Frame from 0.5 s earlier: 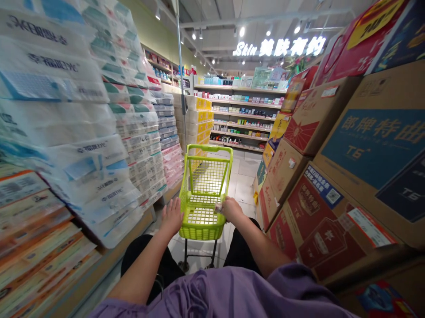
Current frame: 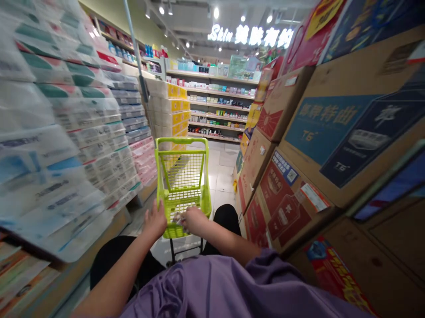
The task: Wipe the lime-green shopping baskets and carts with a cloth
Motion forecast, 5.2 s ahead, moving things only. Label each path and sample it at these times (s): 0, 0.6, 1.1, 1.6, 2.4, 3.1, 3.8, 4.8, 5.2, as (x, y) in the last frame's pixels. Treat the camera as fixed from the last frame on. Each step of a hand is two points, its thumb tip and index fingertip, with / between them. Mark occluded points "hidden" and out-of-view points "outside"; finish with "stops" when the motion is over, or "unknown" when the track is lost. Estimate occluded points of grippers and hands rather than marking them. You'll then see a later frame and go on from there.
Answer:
lime-green shopping cart: (183, 193) (179, 201) (182, 197) (185, 192) (179, 187) stops
crumpled patterned cloth: (181, 220) (172, 241) hidden hidden (182, 157) (173, 157) (175, 157) (162, 157) (173, 157)
left hand: (159, 217)/(160, 202) (157, 201)/(155, 191) unknown
right hand: (184, 223)/(183, 222) (178, 247)/(176, 243) unknown

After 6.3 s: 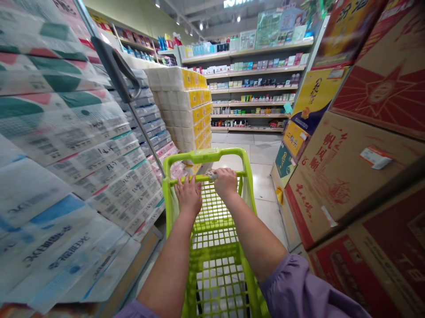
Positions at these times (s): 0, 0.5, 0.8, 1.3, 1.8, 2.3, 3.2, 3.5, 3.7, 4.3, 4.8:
crumpled patterned cloth: (212, 175) (201, 177) (206, 176) (214, 174) (222, 172) (213, 173) (204, 175) (202, 178) (186, 178) (188, 177) (192, 177)
left hand: (199, 184)/(194, 176) (199, 184)/(195, 176) (199, 184)/(195, 176) (200, 184)/(195, 176) (201, 185)/(194, 177) (201, 185)/(194, 176) (209, 189)/(211, 175) (206, 186)/(202, 176) (200, 184)/(192, 175) (202, 185)/(196, 174) (206, 185)/(200, 175)
right hand: (213, 179)/(208, 174) (213, 180)/(206, 173) (215, 179)/(209, 174) (219, 177)/(213, 173) (222, 176)/(218, 173) (219, 176)/(214, 172) (210, 178)/(207, 159) (208, 182)/(209, 171) (207, 183)/(206, 174) stops

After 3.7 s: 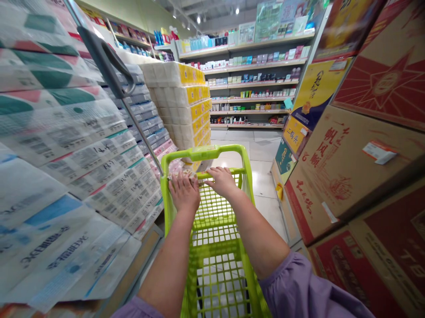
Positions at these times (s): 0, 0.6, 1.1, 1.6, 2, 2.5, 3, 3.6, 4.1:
crumpled patterned cloth: (185, 176) (187, 175) (191, 175) (185, 174) (183, 176) (194, 173) (191, 175) (199, 178) (211, 172)
left hand: (199, 182)/(191, 173) (201, 182)/(195, 172) (205, 183)/(198, 172) (203, 182)/(198, 171) (202, 182)/(195, 172) (206, 183)/(201, 171) (203, 181)/(199, 171) (206, 183)/(197, 168) (194, 182)/(190, 172)
right hand: (206, 181)/(205, 172) (207, 181)/(205, 172) (208, 180)/(204, 172) (209, 181)/(204, 171) (209, 182)/(205, 170) (209, 183)/(206, 166) (207, 185)/(205, 166) (202, 184)/(196, 169) (214, 175)/(210, 165)

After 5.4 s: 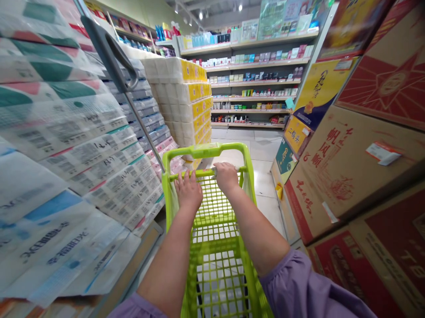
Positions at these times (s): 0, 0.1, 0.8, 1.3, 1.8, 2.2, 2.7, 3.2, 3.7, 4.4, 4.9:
crumpled patterned cloth: (215, 170) (221, 169) (217, 172) (210, 172) (200, 174) (200, 174) (211, 170) (205, 167) (197, 170) (195, 171) (189, 172)
right hand: (221, 170)/(217, 167) (224, 168)/(220, 167) (220, 169)/(217, 166) (212, 173)/(207, 170) (208, 174)/(204, 170) (206, 176)/(200, 170) (213, 173)/(209, 167) (208, 176)/(207, 153) (213, 172)/(209, 171) stops

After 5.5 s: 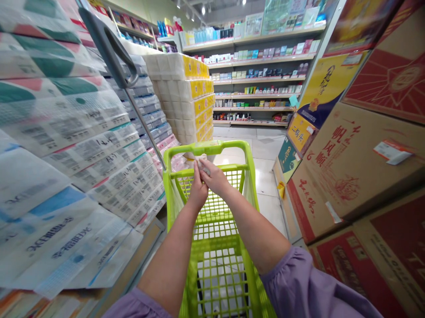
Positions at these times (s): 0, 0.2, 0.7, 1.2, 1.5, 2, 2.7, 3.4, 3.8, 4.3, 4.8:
lime-green shopping cart: (214, 223) (215, 223) (214, 223) (215, 223) (215, 223) (211, 220) (212, 219) (214, 232) (216, 249) (220, 263) (222, 248)
crumpled patterned cloth: (202, 163) (209, 163) (224, 164) (204, 168) (219, 164) (222, 145) (233, 140) (246, 165) (252, 202) (269, 284) (283, 299)
left hand: (207, 178)/(197, 162) (205, 182)/(204, 167) (202, 182)/(196, 169) (203, 183)/(197, 168) (203, 182)/(196, 169) (203, 183)/(198, 169) (202, 184)/(198, 170) (201, 185)/(197, 169) (199, 210)/(194, 191) outside/(229, 316) (228, 312)/(223, 302)
right hand: (202, 170)/(198, 161) (212, 167)/(208, 155) (224, 169)/(221, 164) (214, 174)/(207, 166) (221, 170)/(216, 165) (227, 152)/(221, 146) (234, 147)/(230, 142) (255, 174)/(243, 168) (260, 211)/(246, 206) (284, 290)/(261, 285) outside

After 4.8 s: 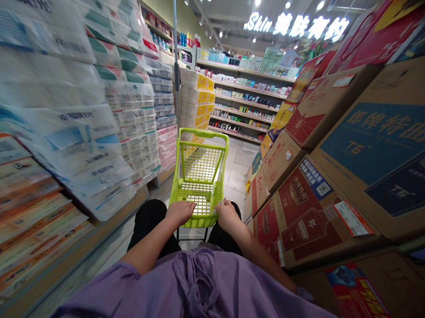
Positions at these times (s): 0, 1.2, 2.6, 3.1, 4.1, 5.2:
lime-green shopping cart: (199, 184) (201, 183) (202, 181) (203, 180) (201, 175) (203, 175)
crumpled patterned cloth: (222, 203) (210, 207) (213, 202) (211, 201) hidden hidden
left hand: (196, 204)/(193, 209) (186, 209)/(191, 204) (194, 210)/(197, 205) (195, 207)/(197, 203) (191, 197)/(190, 193) (191, 198)/(191, 188)
right hand: (221, 216)/(213, 214) (206, 209)/(207, 211) (210, 202)/(211, 208) (208, 202)/(209, 206) (205, 200)/(206, 203) (200, 195)/(205, 192)

